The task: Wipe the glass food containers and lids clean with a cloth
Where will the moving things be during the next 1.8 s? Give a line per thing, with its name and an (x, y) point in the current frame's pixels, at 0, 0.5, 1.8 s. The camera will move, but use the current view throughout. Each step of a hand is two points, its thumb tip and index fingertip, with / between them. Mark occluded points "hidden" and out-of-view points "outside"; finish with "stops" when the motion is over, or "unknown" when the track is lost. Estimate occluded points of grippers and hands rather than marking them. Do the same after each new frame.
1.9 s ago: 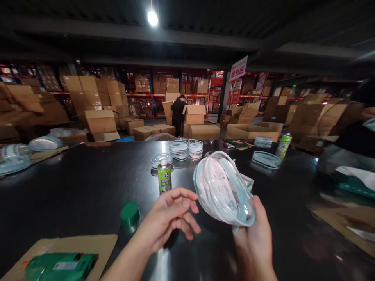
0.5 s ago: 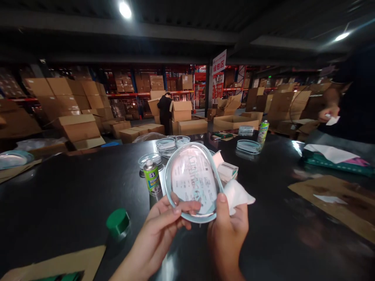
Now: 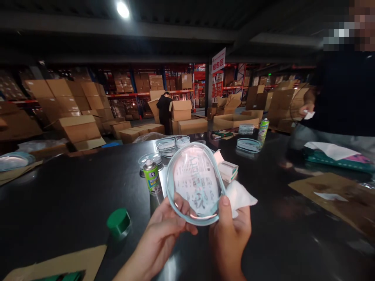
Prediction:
left hand: (188, 219)/(183, 209) (190, 213)/(197, 206) (197, 231)/(190, 215)

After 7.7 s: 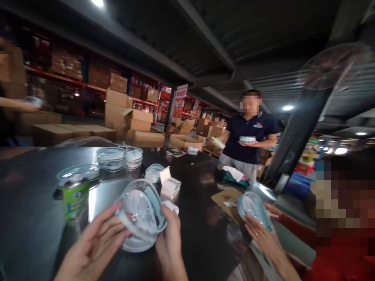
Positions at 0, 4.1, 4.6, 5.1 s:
clear oval Sbeauty container with light blue trim: (141, 215) hidden (77, 204) (100, 213)
white wiping cloth: (171, 208) hidden hidden (167, 200)

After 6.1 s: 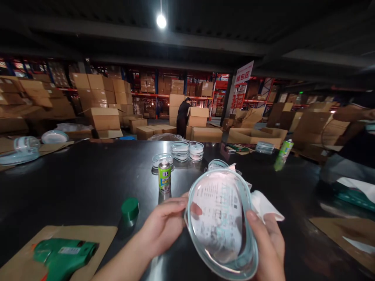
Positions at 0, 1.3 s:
clear oval Sbeauty container with light blue trim: (221, 223) (250, 225)
white wiping cloth: (265, 206) (312, 227)
left hand: (186, 205)/(199, 214) (181, 189)/(183, 192)
right hand: (246, 208)/(253, 204) (285, 223)/(293, 230)

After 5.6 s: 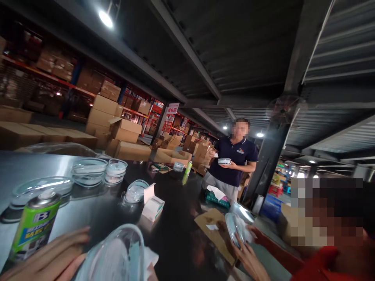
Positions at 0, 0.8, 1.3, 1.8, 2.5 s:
clear oval Sbeauty container with light blue trim: (114, 258) (129, 263) (121, 214) (113, 244) (122, 259)
white wiping cloth: (150, 259) (150, 259) (170, 225) (167, 227) (165, 221)
right hand: (244, 259)/(243, 243) (243, 233)/(244, 238) (157, 229)/(162, 225) (158, 233)/(162, 226) (153, 227)/(160, 220)

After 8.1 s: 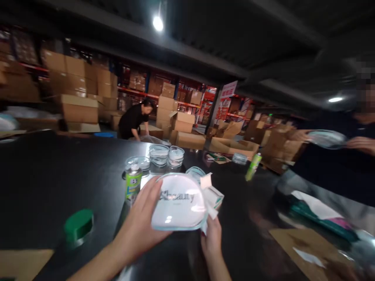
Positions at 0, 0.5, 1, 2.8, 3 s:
clear oval Sbeauty container with light blue trim: (179, 202) (184, 187) (180, 188) (170, 182) (167, 180)
white wiping cloth: (209, 216) (202, 221) (202, 217) hidden hidden
left hand: (165, 221)/(159, 182) (171, 206)/(145, 165) (169, 206)/(160, 171) (138, 179)/(172, 183) (139, 178)/(171, 181)
right hand: (203, 211)/(204, 206) (194, 213)/(197, 211) (195, 214)/(196, 217) unknown

